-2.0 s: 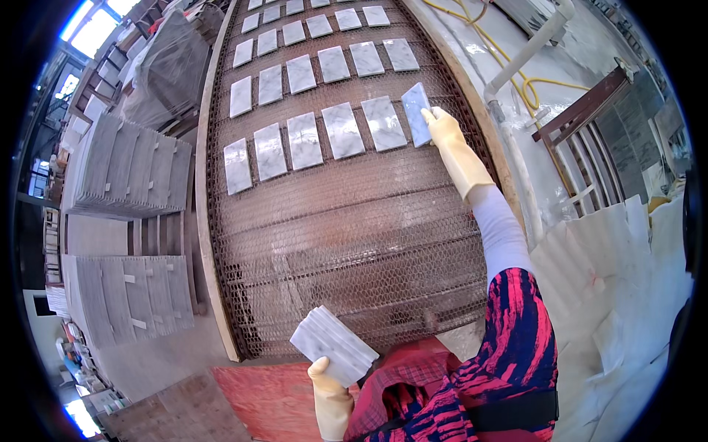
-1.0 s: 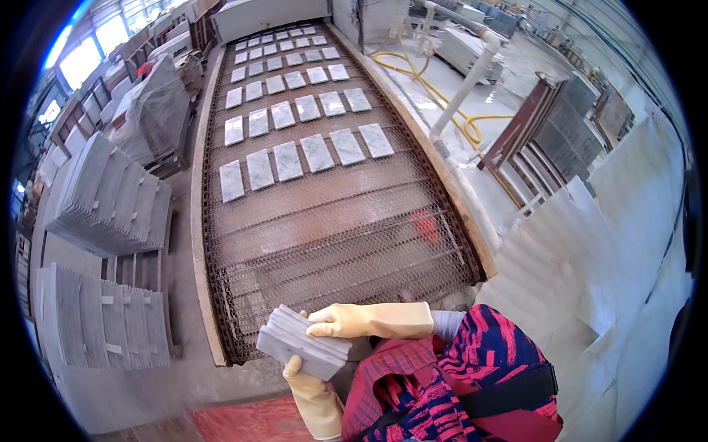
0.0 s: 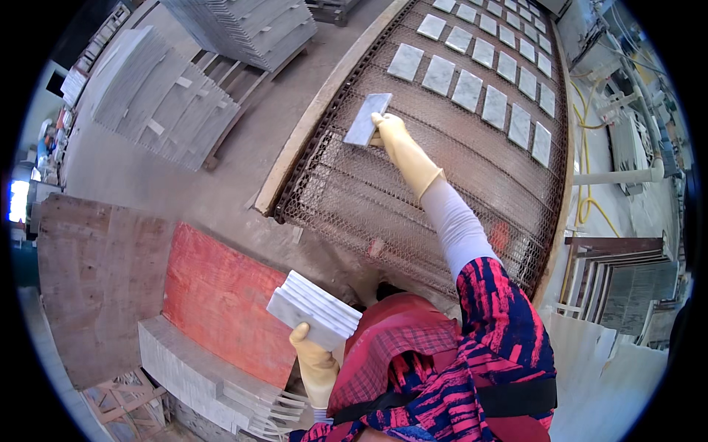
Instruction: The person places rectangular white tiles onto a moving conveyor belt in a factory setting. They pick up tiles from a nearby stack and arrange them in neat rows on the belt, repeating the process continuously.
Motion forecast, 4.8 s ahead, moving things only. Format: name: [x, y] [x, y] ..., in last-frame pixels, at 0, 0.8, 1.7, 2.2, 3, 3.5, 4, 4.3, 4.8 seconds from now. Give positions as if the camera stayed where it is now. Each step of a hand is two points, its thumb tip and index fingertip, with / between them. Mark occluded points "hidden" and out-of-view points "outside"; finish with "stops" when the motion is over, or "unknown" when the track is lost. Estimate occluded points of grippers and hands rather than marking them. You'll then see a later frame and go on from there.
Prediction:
stack of white marble tiles: [314, 309] [343, 281] [334, 293] [362, 275] [362, 272] [337, 285] [341, 297] [343, 298] [350, 295]
white marble tile: hidden [362, 247] [411, 140] [412, 131] stops
white marble tile: hidden hidden hidden hidden [382, 238] [431, 175] [431, 156] [439, 146] [440, 143]
left hand: [298, 324]/[307, 294] [333, 289]/[351, 260] [324, 306]/[334, 272] [349, 287]/[368, 249] [355, 275]/[366, 250] [323, 289]/[326, 257] [328, 304]/[331, 272] [332, 305]/[336, 272] [340, 302]/[342, 270]
right hand: [371, 114]/[367, 118] [369, 257]/[366, 256] [426, 143]/[426, 144] [373, 270]/[370, 276] [381, 255]/[377, 250] [436, 168]/[432, 167] [435, 149]/[433, 151] [441, 135]/[438, 135] [440, 133]/[438, 133]

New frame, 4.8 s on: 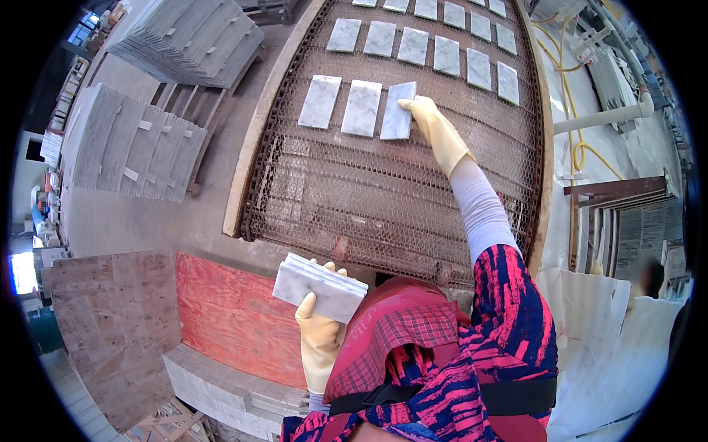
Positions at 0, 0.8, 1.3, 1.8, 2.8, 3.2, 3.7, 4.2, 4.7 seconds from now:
stack of white marble tiles: [320, 287] [341, 247] [342, 244] [347, 241] hidden hidden hidden hidden hidden
white marble tile: hidden hidden hidden hidden [343, 244] [347, 241] [391, 220] [508, 136] [509, 144]
left hand: [307, 297]/[311, 263] [328, 255]/[337, 228] [325, 249]/[333, 234] [333, 245]/[331, 223] [325, 245]/[331, 237] [333, 244]/[334, 235] [369, 221]/[371, 209] [343, 247]/[348, 235] [337, 274]/[343, 259]
right hand: [396, 100]/[395, 101] [352, 252]/[354, 252] [440, 109]/[440, 123] [400, 202]/[396, 211] [467, 122]/[469, 134] [481, 126]/[480, 135] [396, 235]/[390, 238] [508, 144]/[506, 152] [513, 150]/[522, 153]

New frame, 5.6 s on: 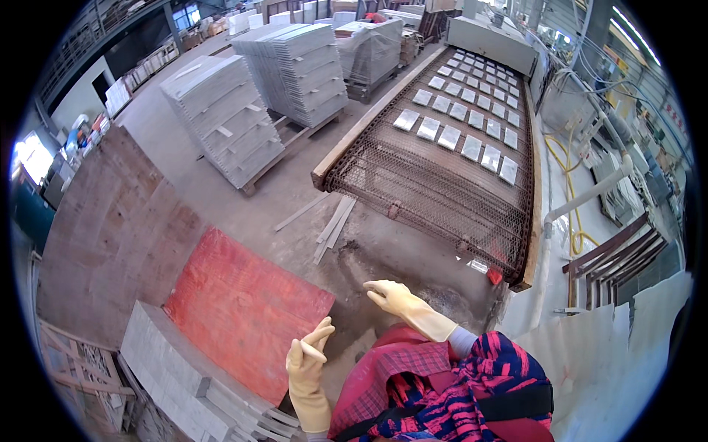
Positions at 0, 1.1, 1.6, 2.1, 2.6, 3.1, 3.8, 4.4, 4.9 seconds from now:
left hand: [291, 341]/[323, 334] [245, 378]/[263, 368] [212, 392]/[219, 385] [242, 409]/[234, 412] [237, 427]/[221, 431] [232, 433]/[219, 426] [230, 437]/[217, 421] [237, 436]/[219, 420] [246, 429]/[226, 423]
right hand: [371, 293]/[367, 283] [384, 332]/[390, 332] [320, 354]/[323, 352] [334, 363]/[342, 361] [304, 371]/[311, 369] [304, 377]/[310, 374] [297, 381]/[304, 377] [292, 383]/[300, 379] [288, 387]/[295, 383]

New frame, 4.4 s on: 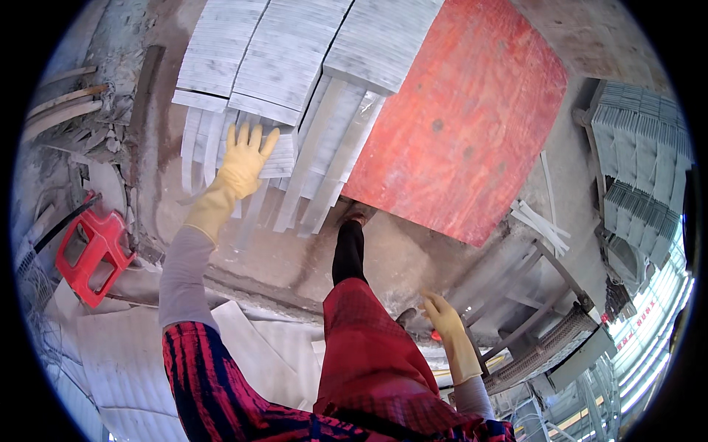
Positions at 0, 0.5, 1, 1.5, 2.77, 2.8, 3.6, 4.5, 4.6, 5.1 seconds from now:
stack of white marble tiles: [261, 150] [284, 161] [430, 383] outside [535, 425] [538, 425] [563, 394] [559, 377] stops
white marble tile: hidden hidden hidden hidden hidden hidden hidden [572, 347] [571, 346] [560, 357]
left hand: [255, 172]/[275, 127] [282, 187]/[274, 138] [402, 370]/[424, 328] outside/[499, 405] [534, 426]/[535, 407] [537, 426]/[539, 407] [564, 390]/[558, 378] [563, 383]/[557, 363] [563, 381]/[557, 362] [561, 377]/[551, 360]
right hand: [426, 300]/[424, 294] [426, 307]/[423, 298] [428, 355]/[405, 335] [490, 440]/[498, 408] [529, 414]/[532, 399] [532, 414]/[535, 399] [555, 392]/[556, 381] [576, 342]/[573, 335] [575, 342]/[571, 335] [563, 354]/[559, 347]

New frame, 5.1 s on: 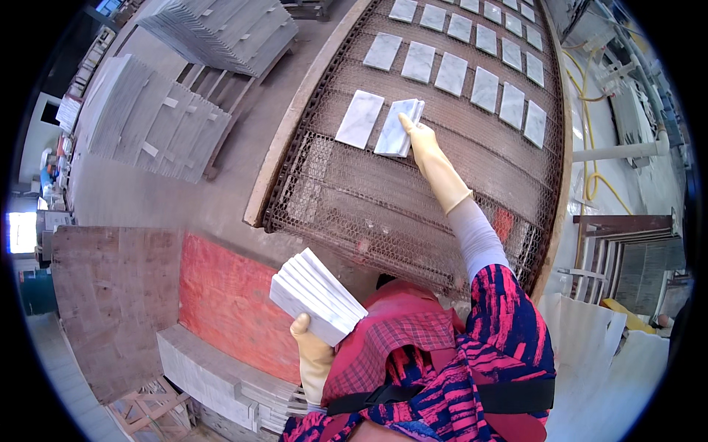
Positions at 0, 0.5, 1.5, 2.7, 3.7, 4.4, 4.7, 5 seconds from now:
stack of white marble tiles: [316, 296] [317, 293] [328, 273] [334, 271] [354, 274] [353, 264] [352, 265] [360, 277]
white marble tile: [413, 117] [433, 140] [436, 136] stops
white marble tile: hidden hidden hidden [487, 155] [497, 167] stops
left hand: [298, 315]/[319, 291] [297, 313]/[319, 287] [315, 286]/[338, 259] [318, 273]/[332, 258] [335, 286]/[361, 249] [342, 264]/[351, 251] [339, 269]/[348, 251] [344, 279]/[361, 256]
right hand: [401, 117]/[399, 125] [434, 131]/[431, 137] [341, 255]/[341, 257] [489, 145]/[485, 152] [403, 268]/[392, 272] [534, 182]/[535, 182] [526, 187]/[530, 187] [366, 289]/[359, 276]

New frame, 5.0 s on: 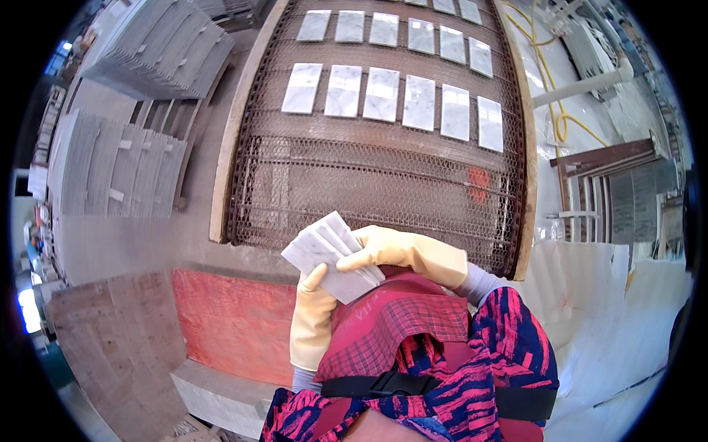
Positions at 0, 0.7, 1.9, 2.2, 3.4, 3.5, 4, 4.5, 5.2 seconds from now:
white marble tile: hidden [279, 194] [275, 178] [275, 178] [275, 178] [275, 178] [275, 178] [275, 178] hidden
white marble tile: hidden [291, 177] [314, 182] [314, 182] [314, 182] [314, 182] [314, 182] [314, 182] hidden
white marble tile: hidden [279, 302] [304, 284] [336, 215] [356, 188] [356, 188] [356, 188] [356, 188] hidden
left hand: [314, 263]/[330, 237] [263, 307]/[270, 289] [290, 281]/[303, 262] [288, 282]/[299, 260] [270, 349]/[280, 340] [272, 353]/[283, 359] [284, 394]/[307, 395] [301, 414]/[308, 400] [297, 420]/[295, 416]
right hand: [340, 268]/[332, 257] [277, 188]/[283, 187] [315, 278]/[319, 272] [345, 209]/[346, 209] [342, 289]/[342, 275] [340, 310]/[339, 296] [343, 335]/[341, 323] [386, 346]/[390, 338] [348, 388]/[354, 379]

